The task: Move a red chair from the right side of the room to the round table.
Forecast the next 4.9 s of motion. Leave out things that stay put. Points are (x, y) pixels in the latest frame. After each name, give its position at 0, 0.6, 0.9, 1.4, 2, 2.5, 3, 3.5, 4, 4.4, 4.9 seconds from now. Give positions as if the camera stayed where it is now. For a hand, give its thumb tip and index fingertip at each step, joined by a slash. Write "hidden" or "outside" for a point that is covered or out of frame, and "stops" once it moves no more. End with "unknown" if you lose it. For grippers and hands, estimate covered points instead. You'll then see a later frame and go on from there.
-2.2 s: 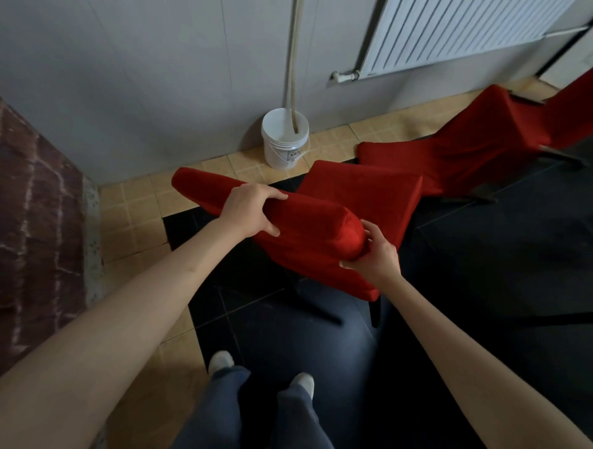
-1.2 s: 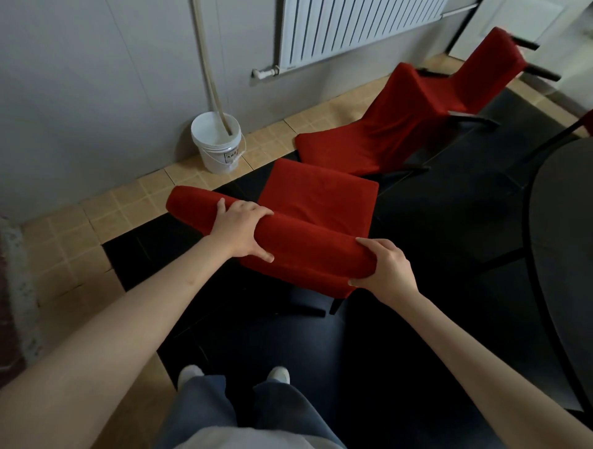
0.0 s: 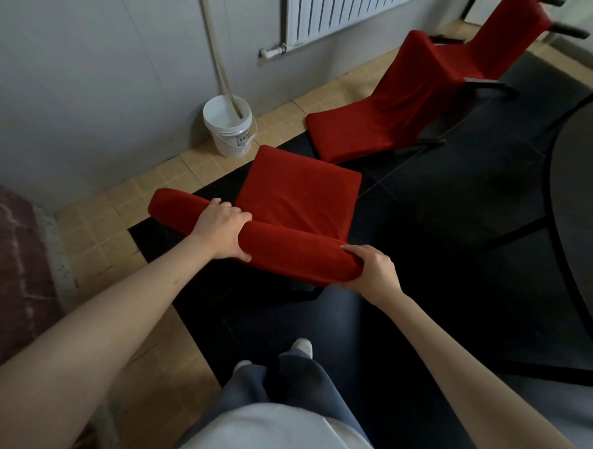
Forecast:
red chair with smooth cover: (285, 222) (209, 231) (210, 216) (206, 216) (208, 223) stops
left hand: (254, 261)/(246, 225) (188, 279)/(168, 240) (211, 262)/(190, 225) (213, 260)/(192, 221) (274, 214)/(258, 175) (381, 167)/(362, 141) (378, 130)/(359, 117) (385, 86)/(369, 78) (388, 80)/(373, 77) (374, 119)/(360, 119) (359, 147)/(344, 147)
right hand: (337, 289)/(340, 248) (277, 274)/(277, 227) (296, 245)/(295, 203) (298, 245)/(297, 202) (334, 246)/(350, 188) (419, 197)/(436, 154) (426, 141)/(439, 114) (421, 93)/(430, 75) (408, 95)/(410, 84) (388, 128)/(393, 121) (373, 148)/(382, 142)

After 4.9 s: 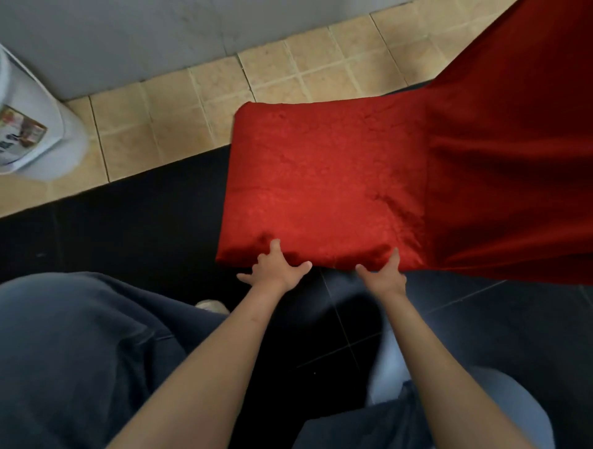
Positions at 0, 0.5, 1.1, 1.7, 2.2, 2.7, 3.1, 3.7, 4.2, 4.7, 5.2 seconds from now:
red chair with wrinkled velvet cover: (435, 176) (435, 176) (426, 179) (425, 183) (419, 187) (395, 200) (370, 215) (313, 255) (301, 243) (321, 208) (349, 134)
left hand: (310, 261)/(276, 239) (308, 263)/(253, 255) (309, 238)/(254, 254) (308, 241)/(254, 254) (296, 247)/(241, 259) (259, 256)/(195, 270) (219, 275)/(145, 290) (138, 314)/(43, 325) (113, 288)/(8, 297) (109, 223)/(5, 230) (123, 146)/(18, 148)
right hand: (358, 266)/(398, 250) (358, 255)/(410, 262) (357, 240)/(414, 263) (358, 242)/(411, 259) (348, 251)/(405, 268) (321, 262)/(387, 286) (292, 281)/(367, 310) (222, 324)/(307, 370) (201, 310)/(286, 357) (201, 245)/(298, 268) (226, 167)/(324, 195)

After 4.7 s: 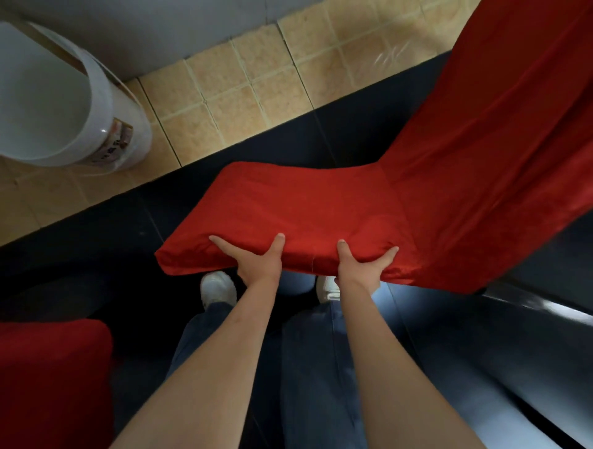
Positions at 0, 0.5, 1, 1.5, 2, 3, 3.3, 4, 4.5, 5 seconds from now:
red chair with wrinkled velvet cover: (412, 213) (437, 161) (454, 113) (445, 114) (417, 109) (395, 117) (402, 116) (516, 82) outside outside
left hand: (281, 231)/(211, 239) (290, 183)/(216, 187) (296, 146)/(223, 149) (298, 144)/(224, 150) (210, 174)/(174, 128) (211, 185)/(190, 147) (212, 196)/(190, 147) (256, 197)/(234, 128) (350, 195)/(310, 100) (541, 329)/(476, 183)
right hand: (339, 240)/(396, 249) (356, 192)/(415, 205) (364, 153)/(420, 162) (364, 149)/(422, 154) (297, 169)/(324, 118) (263, 179)/(269, 143) (269, 182)/(276, 150) (348, 172)/(345, 129) (449, 172)/(457, 125) outside

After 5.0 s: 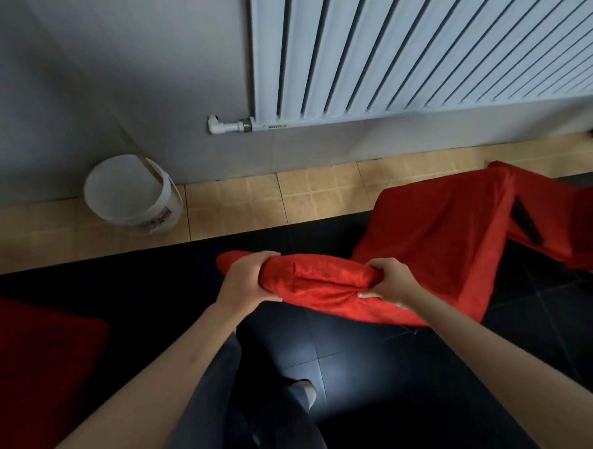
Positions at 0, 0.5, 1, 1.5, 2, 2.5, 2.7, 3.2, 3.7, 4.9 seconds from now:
red chair with wrinkled velvet cover: (398, 264) (463, 281) (519, 294) (560, 307) outside outside outside outside outside outside
left hand: (291, 303)/(283, 260) (357, 273)/(343, 235) (422, 281)/(404, 231) (470, 304)/(454, 240) (544, 348)/(526, 292) outside outside outside outside outside/(496, 379)
right hand: (356, 298)/(360, 274) (426, 288)/(433, 272) (468, 301)/(470, 248) (512, 317)/(529, 287) outside outside outside outside outside outside

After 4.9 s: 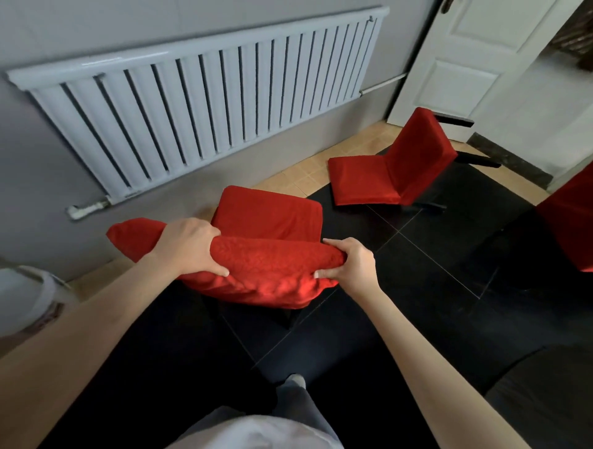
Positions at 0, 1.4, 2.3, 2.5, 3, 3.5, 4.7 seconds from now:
red chair with wrinkled velvet cover: (259, 250) (188, 249) (188, 249) (188, 249) (188, 249) (188, 249) hidden
left hand: (233, 274)/(212, 247) (179, 274)/(173, 227) (368, 182)/(350, 163) (371, 169)/(355, 154) (384, 119)/(374, 112) (394, 116)/(384, 112) (363, 191)/(354, 187)
right hand: (308, 275)/(323, 239) (240, 272)/(282, 210) (402, 195)/(418, 179) (403, 183)/(413, 172) (406, 137)/(415, 136) (413, 129)/(421, 129) (375, 192)/(385, 190)

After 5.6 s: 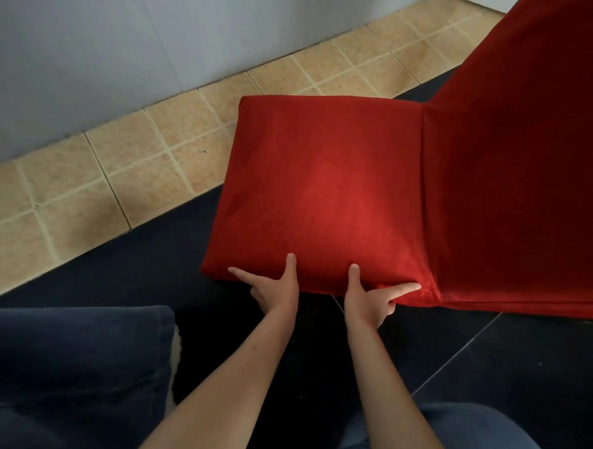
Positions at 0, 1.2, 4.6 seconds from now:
red chair with fitted cover: (426, 194) (427, 198) (16, 178)
left hand: (292, 252)/(230, 270) (292, 245)/(232, 277) outside
right hand: (353, 262)/(418, 284) (354, 251)/(422, 301) (5, 375)/outside

